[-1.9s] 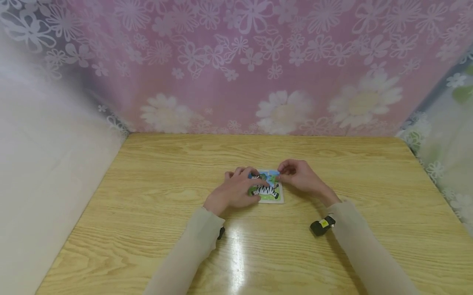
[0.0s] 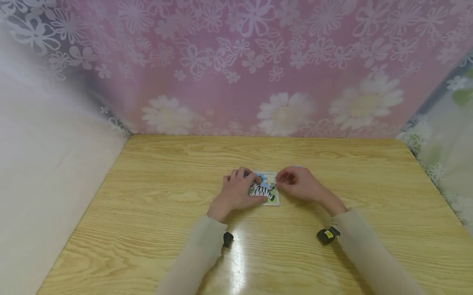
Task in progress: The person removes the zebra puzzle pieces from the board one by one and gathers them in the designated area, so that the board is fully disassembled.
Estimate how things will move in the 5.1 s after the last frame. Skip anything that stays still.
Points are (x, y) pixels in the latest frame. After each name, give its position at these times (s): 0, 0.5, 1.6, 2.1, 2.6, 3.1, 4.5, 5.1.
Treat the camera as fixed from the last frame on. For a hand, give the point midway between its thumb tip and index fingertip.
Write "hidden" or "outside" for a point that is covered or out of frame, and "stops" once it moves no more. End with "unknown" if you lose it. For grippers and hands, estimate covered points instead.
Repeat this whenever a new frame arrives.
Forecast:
puzzle piece with zebra rump and tail: (271, 188) (271, 188) (270, 187) (271, 186) (284, 182) (304, 175) (308, 170) (310, 170)
right hand: (281, 183) (277, 187) (277, 186) (278, 184) (293, 178) (315, 173) (313, 170) (289, 187)

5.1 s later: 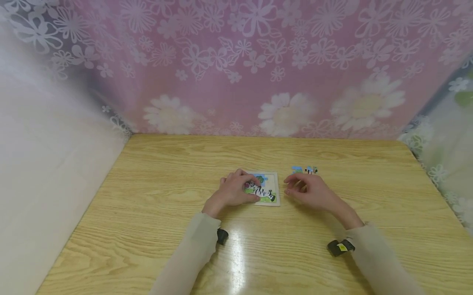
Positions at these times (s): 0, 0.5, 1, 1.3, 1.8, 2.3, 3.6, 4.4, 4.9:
puzzle piece with zebra hind leg and grass: (271, 197) (271, 197) (271, 197) (271, 197) (271, 197) (272, 196) (301, 183) (327, 173) (329, 170)
right hand: (290, 188) (279, 193) (276, 195) (276, 195) (276, 195) (277, 194) (308, 179) (334, 169) (335, 166)

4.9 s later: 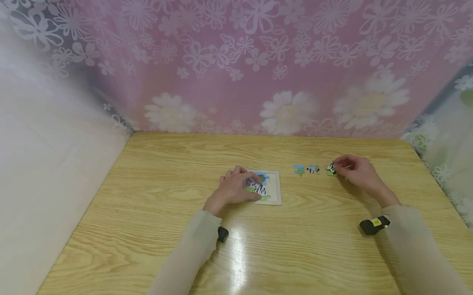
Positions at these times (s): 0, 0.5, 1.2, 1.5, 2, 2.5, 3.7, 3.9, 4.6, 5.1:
puzzle piece with sky and zebra ear: (263, 177) (263, 177) (263, 177) (263, 177) (263, 177) (263, 177) (261, 177) (261, 177) (282, 177) (298, 182)
left hand: (266, 190) (266, 190) (261, 181) (261, 181) (261, 181) (261, 180) (261, 180) (261, 180) (262, 186) (261, 189)
right hand: (337, 165) (337, 165) (319, 168) (304, 171) (284, 175) (275, 178) (273, 177) (272, 176) (294, 177) (309, 181)

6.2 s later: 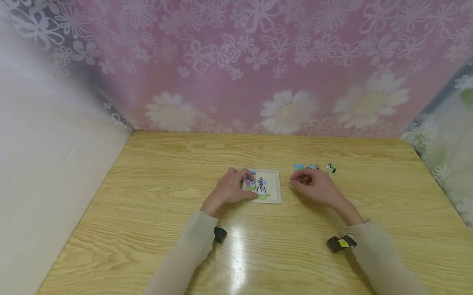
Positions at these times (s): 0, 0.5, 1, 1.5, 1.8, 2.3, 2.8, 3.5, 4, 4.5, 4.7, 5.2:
puzzle piece with striped zebra body: (261, 186) (261, 186) (261, 186) (261, 186) (261, 186) (261, 186) (261, 186) (261, 184) (262, 184) (274, 181) (282, 181) (301, 180)
right hand: (296, 182) (276, 182) (270, 183) (269, 185) (269, 185) (269, 184) (269, 185) (269, 184) (270, 182) (281, 179) (288, 179) (309, 178)

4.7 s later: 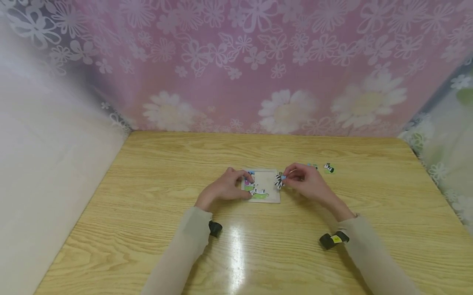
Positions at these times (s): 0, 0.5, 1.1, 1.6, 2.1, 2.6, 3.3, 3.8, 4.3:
puzzle piece with striped zebra body: (280, 180) (299, 179) (316, 181) stops
right hand: (287, 178) (307, 178) (322, 179) (320, 178) (297, 183) (281, 188) (269, 193) stops

